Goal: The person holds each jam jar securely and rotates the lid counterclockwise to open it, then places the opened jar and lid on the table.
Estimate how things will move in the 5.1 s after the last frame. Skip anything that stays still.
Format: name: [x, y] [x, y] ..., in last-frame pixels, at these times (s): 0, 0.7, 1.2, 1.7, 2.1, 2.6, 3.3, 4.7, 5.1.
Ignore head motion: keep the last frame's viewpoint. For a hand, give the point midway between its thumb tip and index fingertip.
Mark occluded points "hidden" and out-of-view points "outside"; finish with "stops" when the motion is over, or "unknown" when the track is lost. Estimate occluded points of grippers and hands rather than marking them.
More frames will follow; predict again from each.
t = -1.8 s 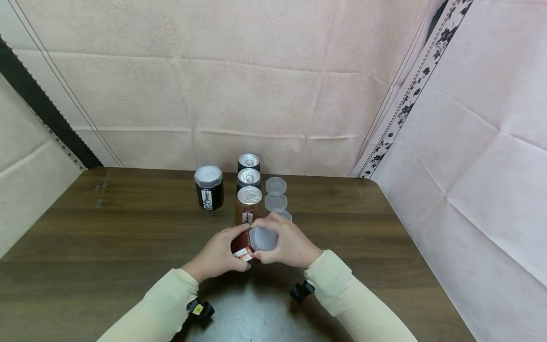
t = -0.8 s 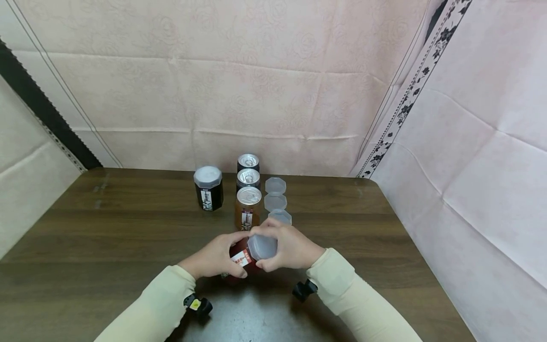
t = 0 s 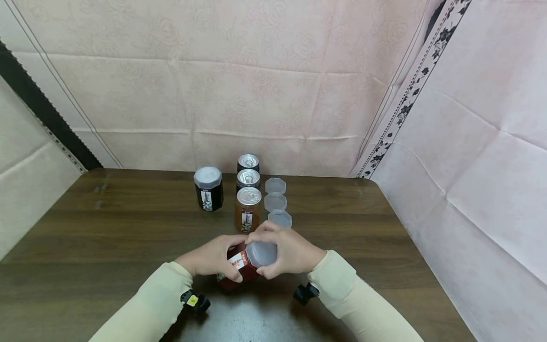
red jam jar: [241, 261] [241, 260] [241, 258] [242, 254] [242, 248] [242, 244] [242, 239] [244, 234] [245, 233]
translucent octagonal plastic lid: [262, 253] [264, 251] [271, 245] [276, 240] [278, 237] [279, 236] [283, 235] [288, 236] [288, 234]
left hand: [248, 259] [248, 259] [244, 257] [243, 252] [241, 247] [240, 242] [240, 237] [243, 232] [244, 232]
right hand: [250, 258] [253, 258] [260, 250] [264, 243] [268, 239] [268, 238] [272, 235] [279, 231] [281, 233]

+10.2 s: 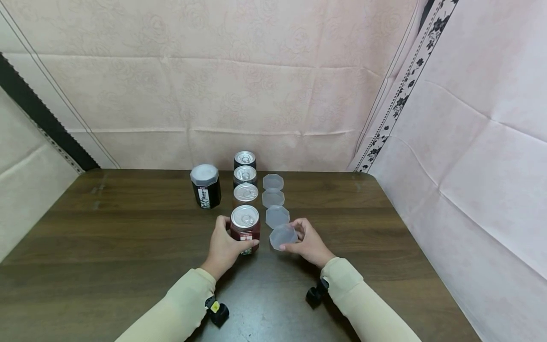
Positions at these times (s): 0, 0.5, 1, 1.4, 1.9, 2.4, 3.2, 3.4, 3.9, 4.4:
left hand: [243, 230] [244, 231] [245, 231] [245, 231] [246, 229] [246, 229] [245, 230] [245, 230] [241, 227] [230, 230]

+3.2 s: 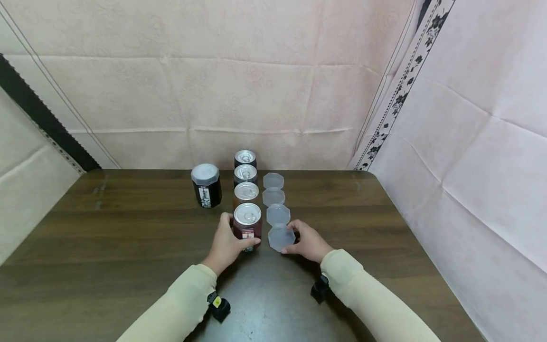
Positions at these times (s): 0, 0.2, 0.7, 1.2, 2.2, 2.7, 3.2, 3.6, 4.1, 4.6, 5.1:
left hand: [246, 228] [246, 228] [242, 225] [231, 228] [213, 223] [206, 221] [200, 217] [198, 214] [193, 210] [193, 205] [192, 201]
right hand: [283, 240] [282, 240] [285, 237] [287, 233] [280, 220] [270, 216] [264, 208] [262, 200] [254, 193] [247, 186] [241, 181]

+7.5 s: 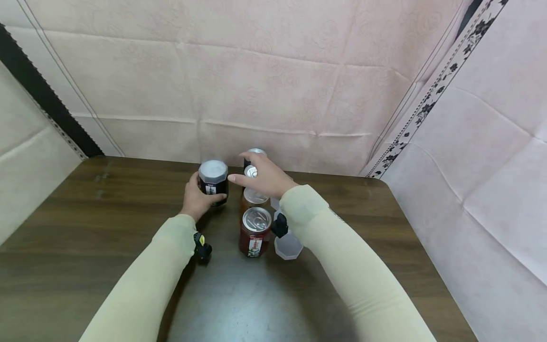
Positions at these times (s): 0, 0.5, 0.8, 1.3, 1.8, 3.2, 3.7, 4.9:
dark jam jar with translucent lid: [214, 182] [213, 182] [213, 182] [213, 182] [214, 184] [211, 188] [214, 193] [215, 211]
left hand: [210, 182] [211, 182] [211, 184] [211, 185] [211, 187] [208, 190] [211, 196] [212, 213]
right hand: [233, 165] [229, 162] [229, 162] [229, 161] [228, 166] [227, 178] [228, 182] [218, 199]

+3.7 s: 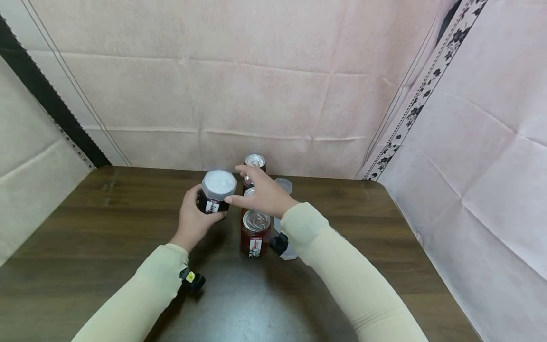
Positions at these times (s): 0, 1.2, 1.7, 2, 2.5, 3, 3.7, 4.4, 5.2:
dark jam jar with translucent lid: [216, 194] [218, 208] [220, 213] [222, 215] [228, 221] [236, 226] [246, 233] [255, 242] [260, 251]
left hand: [214, 198] [215, 213] [216, 217] [217, 220] [224, 227] [232, 233] [243, 237] [252, 246] [257, 255]
right hand: [229, 183] [221, 198] [217, 204] [219, 205] [225, 210] [234, 214] [243, 220] [254, 235] [262, 243]

